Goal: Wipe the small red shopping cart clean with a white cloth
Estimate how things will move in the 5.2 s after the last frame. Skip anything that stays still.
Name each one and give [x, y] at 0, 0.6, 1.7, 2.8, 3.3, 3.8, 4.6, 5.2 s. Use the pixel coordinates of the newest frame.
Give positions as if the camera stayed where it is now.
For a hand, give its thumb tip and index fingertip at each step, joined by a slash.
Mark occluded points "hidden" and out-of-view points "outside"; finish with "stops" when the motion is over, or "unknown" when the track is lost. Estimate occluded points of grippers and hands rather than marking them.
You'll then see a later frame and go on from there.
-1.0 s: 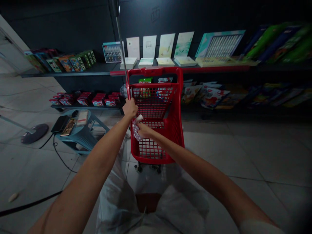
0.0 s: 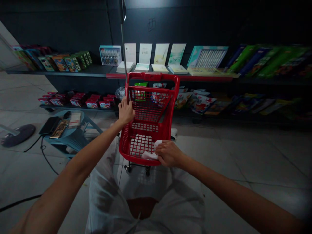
small red shopping cart: [148, 122] [145, 122] [144, 117] [145, 112] [147, 112] [146, 113] [152, 116] [155, 113]
white cloth: [153, 152] [147, 149] [152, 120] [150, 112] [149, 112] [144, 114] [145, 119] [148, 116]
left hand: [133, 110]/[133, 104] [138, 147]/[135, 153] [126, 144]/[129, 145] [116, 127]/[121, 128] [113, 121]/[116, 120] [115, 123]/[115, 122] [115, 119]/[118, 119] [120, 120]/[123, 123]
right hand: [159, 156]/[160, 158] [146, 156]/[146, 156] [160, 118]/[162, 120] [157, 111]/[157, 113] [155, 112]/[155, 114] [150, 114]/[151, 115] [146, 124]/[152, 121] [148, 122]/[154, 119]

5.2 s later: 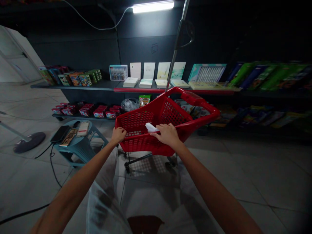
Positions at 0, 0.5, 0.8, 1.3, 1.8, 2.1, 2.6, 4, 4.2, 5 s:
small red shopping cart: [158, 125] [163, 126] [164, 126] [163, 124] [163, 124] [162, 122] [161, 122] [160, 118] stops
white cloth: [151, 127] [161, 125] [167, 124] [177, 122] [158, 127] [154, 119] [151, 127] [178, 116] [176, 118] [157, 130]
left hand: [125, 131]/[128, 133] [129, 133]/[131, 135] [131, 131]/[133, 134] [132, 129]/[132, 132] [142, 131]/[139, 136] [144, 133]/[138, 136] [145, 131]/[137, 137] [148, 126]/[140, 134] stops
right hand: [151, 134]/[158, 130] [129, 137]/[134, 137] [133, 137]/[137, 138] [179, 122]/[181, 122] [161, 124]/[162, 125] [160, 119]/[160, 120] [160, 127]/[154, 123] [181, 128]/[180, 116] [176, 130]/[174, 120] [156, 130]/[156, 129]

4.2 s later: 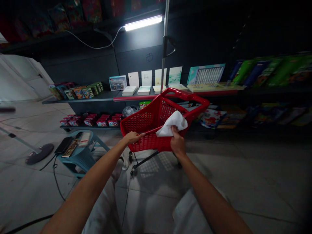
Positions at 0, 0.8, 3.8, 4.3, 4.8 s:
white cloth: [173, 124] [154, 137] [154, 148] [142, 150] hidden
right hand: [174, 137]/[171, 126] [153, 137]/[153, 136] [149, 146]/[148, 144] [143, 151]/[142, 148] unknown

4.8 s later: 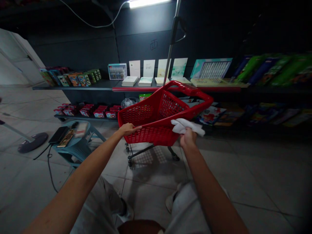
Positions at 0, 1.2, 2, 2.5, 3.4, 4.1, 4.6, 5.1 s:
small red shopping cart: [158, 118] [157, 119] [158, 117] [158, 116] [154, 119] [154, 120] [153, 120] [151, 118]
white cloth: hidden [205, 122] [151, 122] [155, 120] [162, 120] [205, 119] [181, 116] [168, 119]
left hand: [141, 127]/[133, 134] [138, 125]/[130, 133] [135, 123]/[129, 132] [132, 123]/[128, 130] [146, 124]/[145, 125] [156, 124]/[148, 129] [156, 123]/[148, 130] [156, 125]/[153, 127]

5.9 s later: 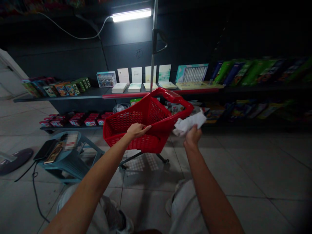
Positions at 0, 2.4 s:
white cloth: [190, 123] [162, 146]
right hand: [195, 125]/[193, 123] [158, 142]/[161, 140]

